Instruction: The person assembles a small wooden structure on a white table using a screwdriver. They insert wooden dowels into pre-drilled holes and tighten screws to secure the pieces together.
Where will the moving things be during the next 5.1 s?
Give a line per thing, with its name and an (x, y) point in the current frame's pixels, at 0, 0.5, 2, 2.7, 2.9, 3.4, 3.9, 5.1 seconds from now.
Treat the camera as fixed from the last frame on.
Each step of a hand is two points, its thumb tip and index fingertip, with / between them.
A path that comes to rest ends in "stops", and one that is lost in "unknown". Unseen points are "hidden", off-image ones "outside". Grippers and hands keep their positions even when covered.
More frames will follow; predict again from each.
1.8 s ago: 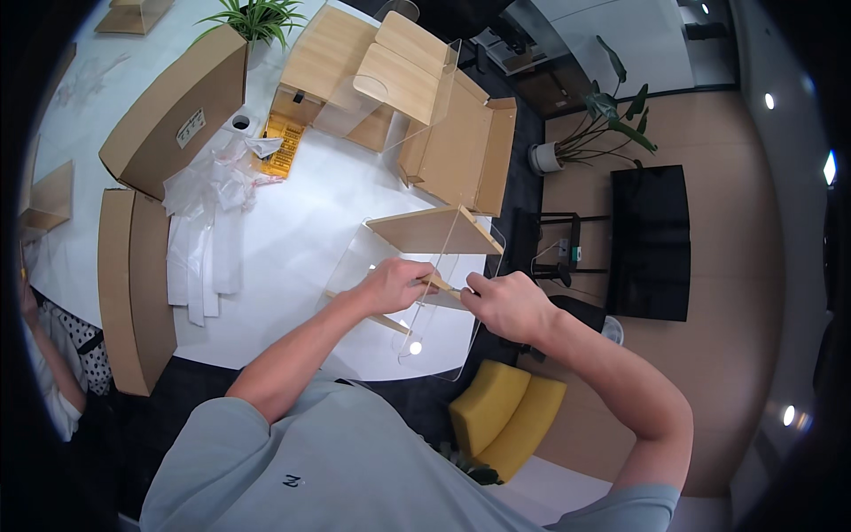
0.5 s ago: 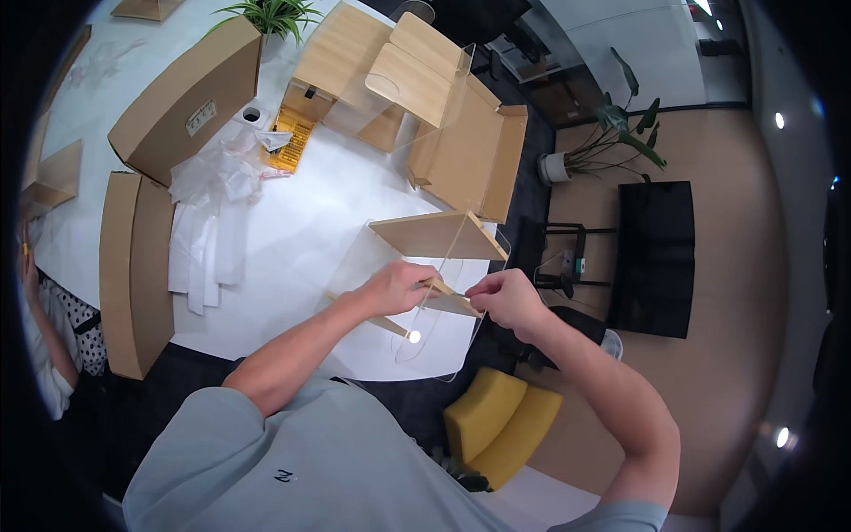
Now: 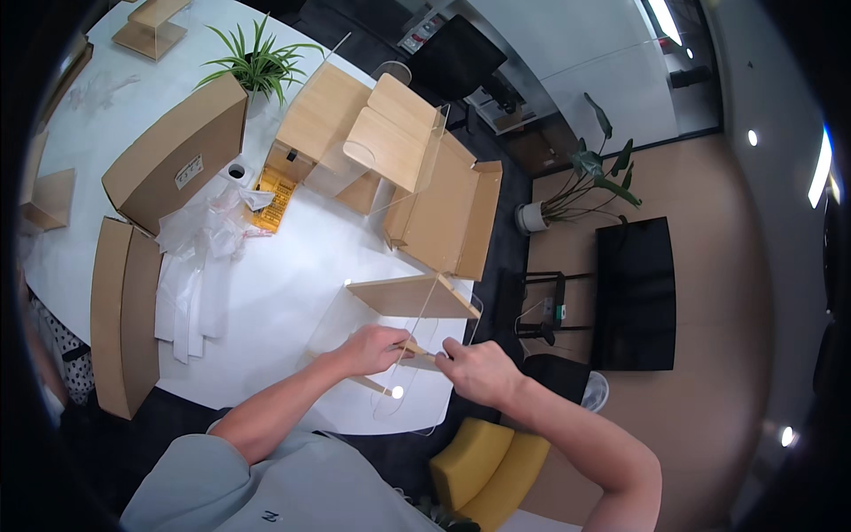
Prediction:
right hand: (450, 370)/(451, 365) (448, 364)/(450, 364) (448, 364)/(442, 355) (457, 363)/(449, 352) (453, 365)/(451, 358) (451, 364)/(444, 355) (451, 359)/(439, 349) (447, 362)/(442, 359)

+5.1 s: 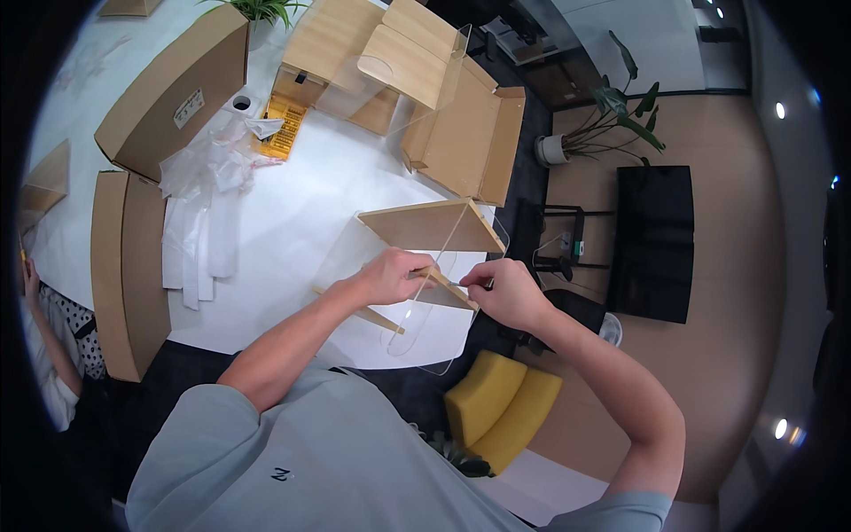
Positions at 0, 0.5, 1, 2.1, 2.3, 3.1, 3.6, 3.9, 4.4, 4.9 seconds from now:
small wooden shelf with clear acrylic sides: (420, 265) (419, 262) (419, 262) (416, 263) (413, 264) (398, 269) (415, 276) stops
small black-handled screwdriver: (476, 286) (476, 283) (471, 286) (463, 355) (451, 354) (456, 326) (489, 334) (502, 323) (493, 313) (491, 310)
left hand: (432, 286)/(431, 277) (432, 283)/(431, 275) (431, 282)/(432, 274) (402, 262)/(403, 252) (397, 259)/(397, 250) (374, 281)/(374, 272) (397, 292)/(400, 274) (415, 291)/(421, 278) (412, 295)/(422, 287) (417, 295)/(424, 285)
right hand: (473, 290)/(468, 287) (470, 291)/(464, 281) (480, 299)/(479, 294) (466, 349)/(463, 342) (455, 348)/(451, 340) (457, 322)/(455, 312) (485, 339)/(485, 324) (502, 327)/(500, 313) (496, 319)/(490, 308) (495, 318)/(487, 308)

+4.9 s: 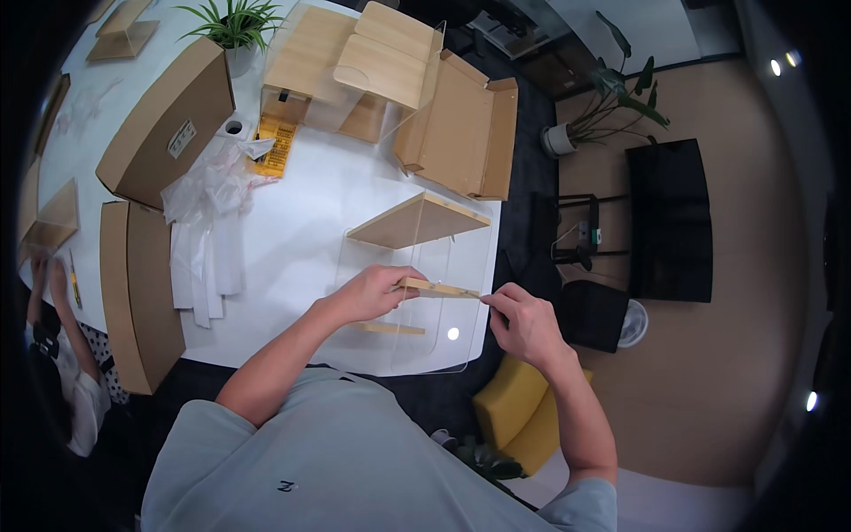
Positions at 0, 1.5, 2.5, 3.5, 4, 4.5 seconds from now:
left hand: (415, 296)/(422, 285) (429, 308)/(437, 297) (425, 303)/(432, 295) (420, 298)/(432, 287) stops

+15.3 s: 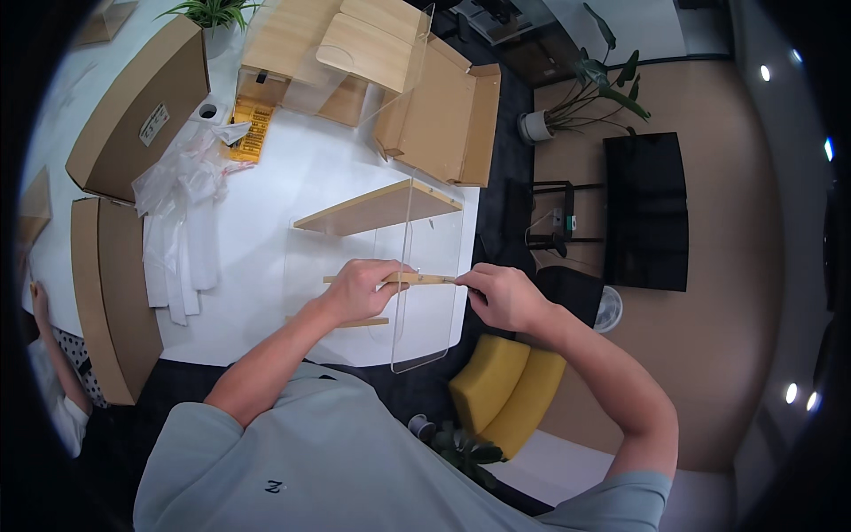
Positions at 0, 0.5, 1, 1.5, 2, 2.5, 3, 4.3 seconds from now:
right hand: (476, 291)/(462, 283) (470, 292)/(463, 293) (472, 289)/(468, 283) (474, 291)/(465, 281) (469, 284)/(463, 284) (457, 288)/(452, 284) stops

